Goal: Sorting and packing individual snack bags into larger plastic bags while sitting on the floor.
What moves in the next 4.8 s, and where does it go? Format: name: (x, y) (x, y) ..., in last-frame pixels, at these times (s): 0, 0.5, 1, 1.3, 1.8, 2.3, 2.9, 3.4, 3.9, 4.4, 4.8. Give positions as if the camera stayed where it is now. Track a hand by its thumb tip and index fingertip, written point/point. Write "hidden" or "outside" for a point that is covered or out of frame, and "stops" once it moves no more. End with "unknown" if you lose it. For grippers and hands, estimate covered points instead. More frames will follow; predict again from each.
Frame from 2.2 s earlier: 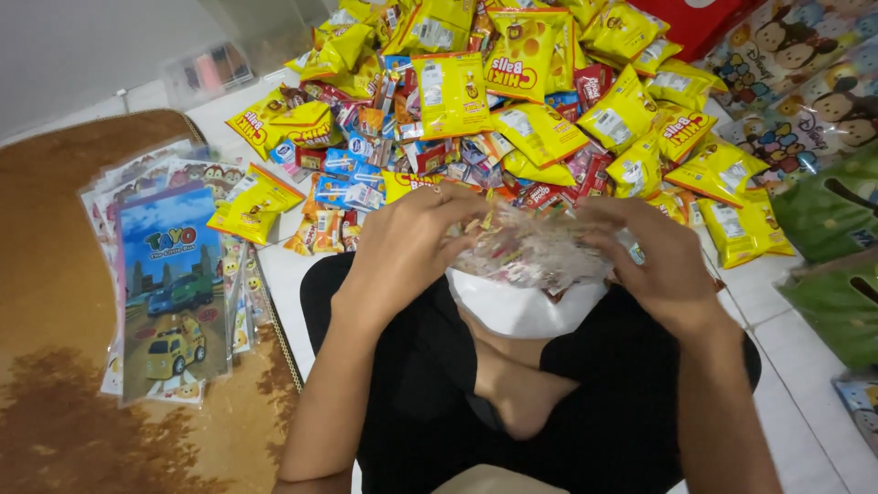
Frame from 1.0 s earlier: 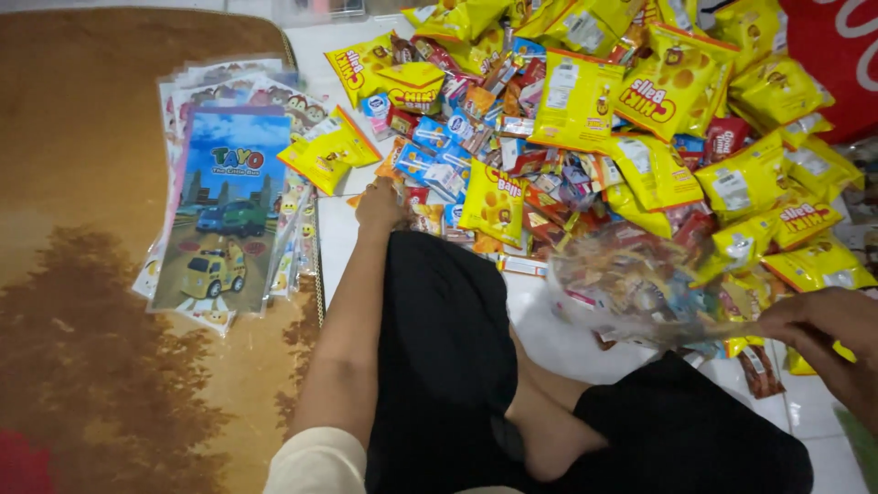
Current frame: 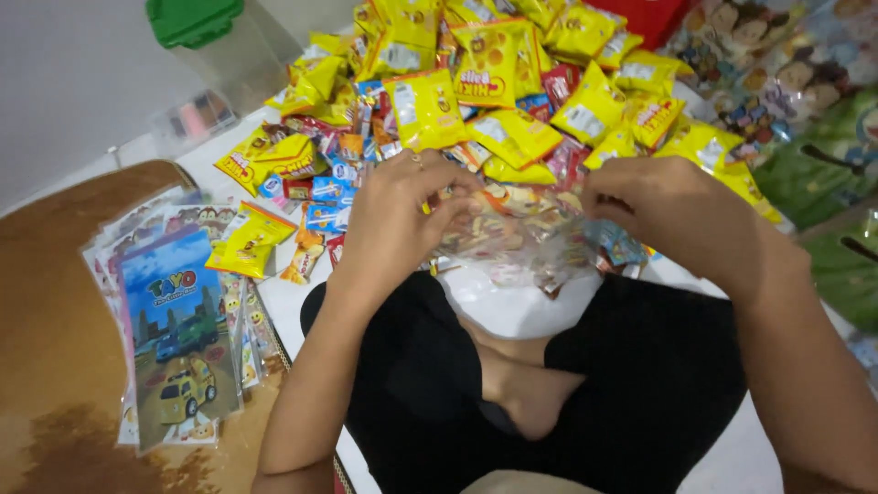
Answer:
clear printed plastic gift bag: (521, 240) (534, 240) (511, 238) (522, 242) (502, 239) (515, 240) (559, 259) (531, 241) (518, 238) (530, 233) (558, 251)
small orange and white snack packet: (497, 203) (524, 249) hidden hidden hidden hidden hidden hidden hidden hidden hidden
small dark red snack packet: hidden (351, 247) (344, 253) (342, 254) (340, 256) (290, 174) (546, 224) (529, 266) (508, 268) hidden hidden
orange wafer bar packet: hidden hidden hidden hidden hidden hidden hidden hidden (456, 263) (389, 167) (526, 219)
left hand: (477, 198)/(479, 193) (486, 215)/(506, 199) (327, 235)/(319, 228) (356, 257)/(320, 244) (323, 240)/(315, 237) (261, 171)/(253, 164) (516, 226)/(530, 209) (400, 184)/(397, 174) (447, 274)/(448, 250) (359, 187)/(360, 176) (501, 211)/(500, 190)
right hand: (598, 212)/(605, 223) (596, 215)/(594, 224) (604, 218)/(601, 211) (613, 229)/(606, 218) (591, 218)/(594, 215) (591, 211)/(587, 221) (602, 214)/(614, 225) (604, 213)/(611, 220) (594, 209)/(591, 217) (593, 204)/(602, 217) (613, 214)/(612, 226)

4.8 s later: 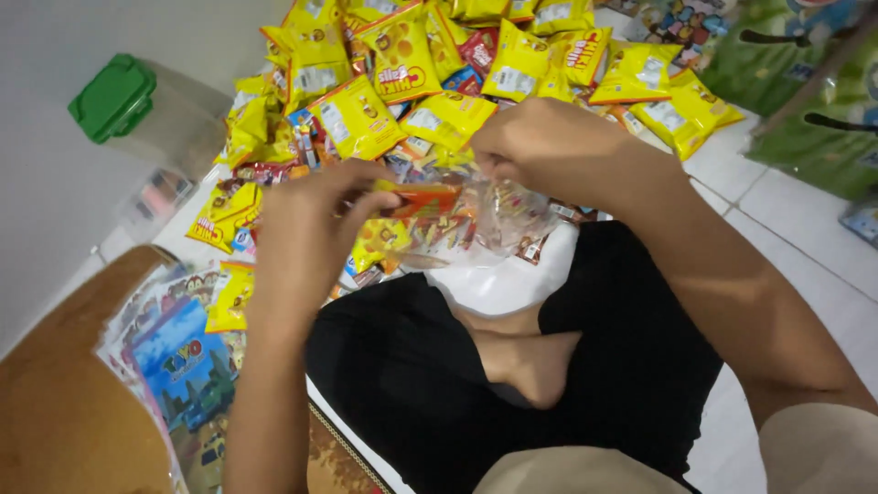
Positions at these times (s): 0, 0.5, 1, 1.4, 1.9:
clear printed plastic gift bag: (473, 220) (486, 209) (444, 214) (459, 213) (471, 209)
yellow Chiki Balls bag: (377, 242) (377, 242) (377, 242) (362, 231) (235, 296)
left hand: (396, 201)/(388, 181) (413, 199)/(422, 174) (355, 227)/(334, 229) (351, 234)/(326, 230) (257, 300)/(235, 314)
right hand: (513, 168)/(515, 180) (514, 170)/(513, 179) (516, 166)/(514, 177) (534, 170)/(529, 167) (544, 171)/(542, 163)

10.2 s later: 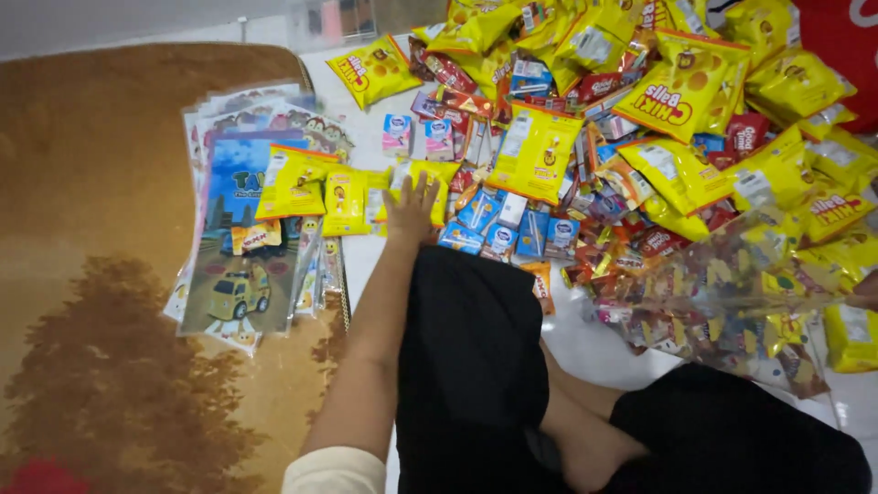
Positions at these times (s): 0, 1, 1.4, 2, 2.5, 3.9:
clear printed plastic gift bag: (713, 302) (762, 336) (786, 350) (806, 337) (814, 340) outside
yellow Chiki Balls bag: (420, 192) outside outside (866, 350) outside outside
left hand: (430, 214)/(440, 184) (822, 289)/(837, 192) (834, 320)/(832, 265) (777, 310)/(818, 275) (675, 351)/(690, 245) (845, 281)/(806, 245)
right hand: (821, 304)/(823, 299) outside/(868, 329) outside outside outside outside

